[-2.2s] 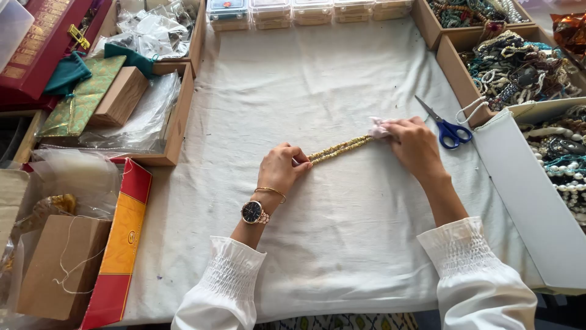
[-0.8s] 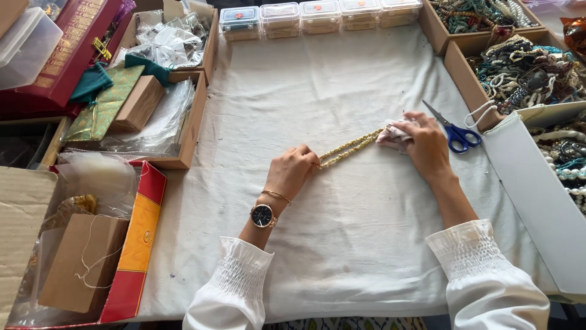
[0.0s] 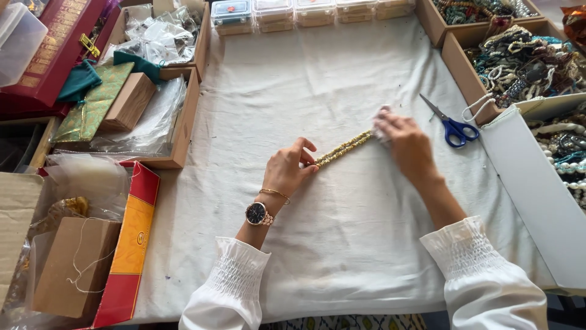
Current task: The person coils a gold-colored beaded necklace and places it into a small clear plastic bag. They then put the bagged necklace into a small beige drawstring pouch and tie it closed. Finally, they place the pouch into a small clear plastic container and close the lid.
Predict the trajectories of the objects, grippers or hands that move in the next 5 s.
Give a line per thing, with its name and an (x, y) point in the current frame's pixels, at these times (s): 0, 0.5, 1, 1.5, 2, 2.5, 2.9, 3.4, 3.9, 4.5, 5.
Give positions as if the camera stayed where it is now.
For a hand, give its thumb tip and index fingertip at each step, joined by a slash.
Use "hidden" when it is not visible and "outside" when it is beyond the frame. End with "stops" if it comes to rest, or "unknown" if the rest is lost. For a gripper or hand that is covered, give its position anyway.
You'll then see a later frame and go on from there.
gold beaded necklace: (348, 147) (353, 144) (347, 153) (342, 154) (341, 154) (340, 154) (341, 154) (333, 156) (336, 155) (331, 162) (325, 160)
pale pink cloth: (381, 125) (398, 124) (444, 118) stops
left hand: (317, 167)/(312, 151) (314, 166)/(310, 156) (313, 154)/(309, 153) (314, 168)/(321, 166) (312, 176)/(316, 171) (325, 175)/(318, 169) (319, 172)/(322, 168) (316, 170)/(317, 168) (324, 174)/(317, 170) (325, 171)/(316, 166) (321, 171)/(319, 169)
right hand: (384, 133)/(379, 122) (395, 129)/(391, 120) (375, 137)/(376, 119) (352, 154)/(345, 146) (353, 153)/(348, 141) (353, 153)/(347, 143) (353, 153)/(347, 142) (340, 165)/(333, 150) (345, 158)/(340, 142) (343, 165)/(340, 156) (338, 168)/(331, 160)

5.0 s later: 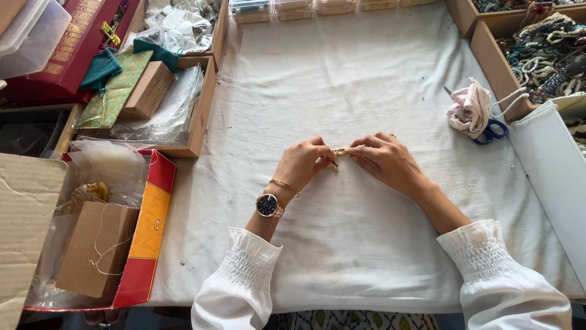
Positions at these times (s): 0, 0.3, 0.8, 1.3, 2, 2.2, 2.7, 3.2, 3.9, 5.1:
gold beaded necklace: (340, 151) (347, 153) (345, 147) (345, 147) (344, 147) (348, 148) (346, 147) (357, 154) (349, 157) (345, 151)
left hand: (335, 163)/(333, 160) (341, 158)/(331, 154) (335, 157)/(335, 156) (339, 157)/(332, 152) (337, 160)/(344, 155) (339, 158)/(337, 153) (345, 161)/(333, 150) (343, 160)/(337, 157) (361, 193)/(347, 168) (334, 164)/(330, 161)
right hand: (353, 160)/(346, 152) (346, 165)/(345, 152) (354, 160)/(344, 152) (350, 161)/(340, 153) (353, 157)/(352, 148) (357, 158)/(356, 146) (358, 157)/(360, 149) (370, 166)/(378, 165) (361, 157)/(349, 151) (359, 159)/(355, 155)

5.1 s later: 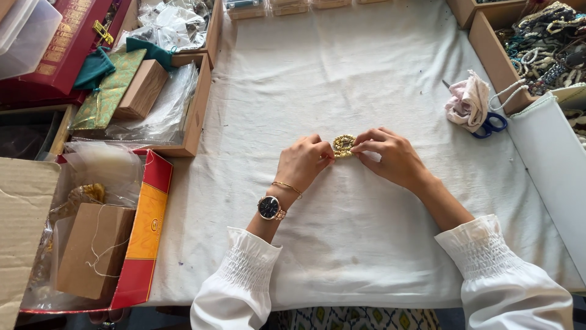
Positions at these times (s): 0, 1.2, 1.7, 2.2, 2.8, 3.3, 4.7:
gold beaded necklace: (343, 147) (339, 142) (345, 138) (340, 134) (341, 135) (342, 138) (350, 137)
left hand: (333, 160)/(328, 157) (327, 145)/(329, 127) (351, 167)/(353, 142) (369, 202)/(355, 144) (367, 203)/(356, 145) (368, 202)/(356, 144) (359, 166)/(341, 123)
right hand: (357, 155)/(353, 151) (356, 156)/(348, 149) (357, 143)/(347, 123) (365, 145)/(341, 124) (363, 142)/(350, 127) (361, 143)/(352, 130) (364, 143)/(357, 136)

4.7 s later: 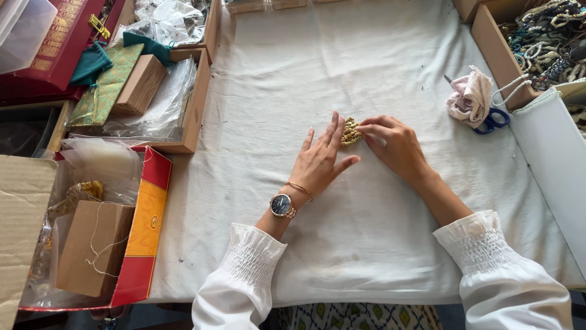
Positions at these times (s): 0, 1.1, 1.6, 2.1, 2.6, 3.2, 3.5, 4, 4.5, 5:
gold beaded necklace: (350, 131) (353, 127) (355, 128) (355, 127) (356, 126) (355, 125) (356, 128) (361, 126) (352, 132) (366, 135)
left hand: (359, 161)/(341, 116) (354, 171)/(347, 132) (356, 171)/(337, 122) (359, 173)/(350, 125) (368, 186)/(360, 139) (366, 177)/(361, 135) (368, 184)/(363, 136) (375, 188)/(368, 131) (414, 296)/(443, 275) (197, 193)/(200, 193)
right hand: (364, 137)/(357, 129) (361, 135)/(359, 116) (371, 133)/(372, 116) (381, 126)/(368, 114) (378, 127)/(370, 117) (370, 138)/(369, 134) (378, 129)/(367, 115) (375, 130)/(372, 109) (369, 127)/(361, 110) (378, 137)/(376, 113)

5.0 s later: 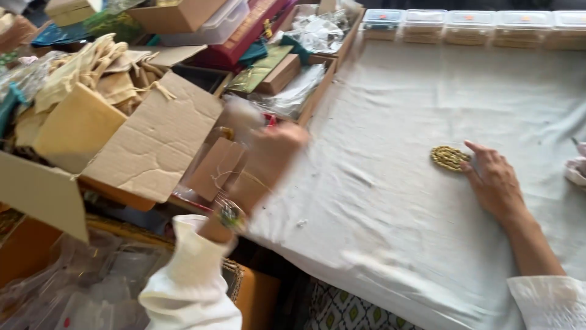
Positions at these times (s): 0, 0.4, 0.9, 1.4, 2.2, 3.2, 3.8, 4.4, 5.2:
small clear plastic bag: hidden hidden (220, 129) (300, 123) (390, 141) (396, 140) (395, 139) (398, 138) (408, 139)
left hand: (298, 141)/(300, 142) (207, 157)/(208, 155) (221, 144)/(220, 137) (318, 131)/(314, 106) (424, 157)/(433, 138) (417, 173)/(426, 152) (433, 166)/(421, 158) (422, 150)/(420, 149) (426, 159)/(427, 139)
right hand: (463, 163)/(469, 141) (454, 167)/(464, 142) (452, 164)/(465, 143) (450, 160)/(460, 138) (449, 166)/(457, 142) (453, 165)/(455, 156) (454, 167)/(456, 159) (451, 172)/(453, 161) (446, 166)/(447, 153)

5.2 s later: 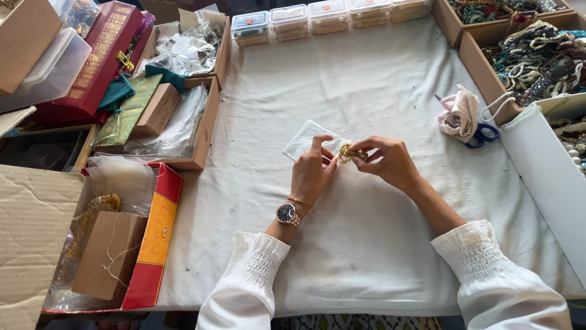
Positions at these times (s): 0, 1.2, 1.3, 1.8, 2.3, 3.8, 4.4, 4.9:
small clear plastic bag: (313, 144) (313, 149) (314, 146) (316, 143) (325, 140) (327, 137) (329, 137) (333, 138)
left hand: (336, 158)/(330, 139) (343, 159)/(341, 147) (345, 160)/(342, 148) (348, 162)/(344, 153) (352, 165)/(344, 150) (336, 155)/(337, 152) (337, 156)/(336, 153) (345, 159)/(340, 155)
right hand: (355, 160)/(351, 148) (346, 165)/(349, 152) (350, 158)/(356, 148) (346, 165)/(350, 139) (357, 157)/(356, 151) (350, 167)/(346, 150) (351, 173)/(344, 150) (355, 156)/(352, 148)

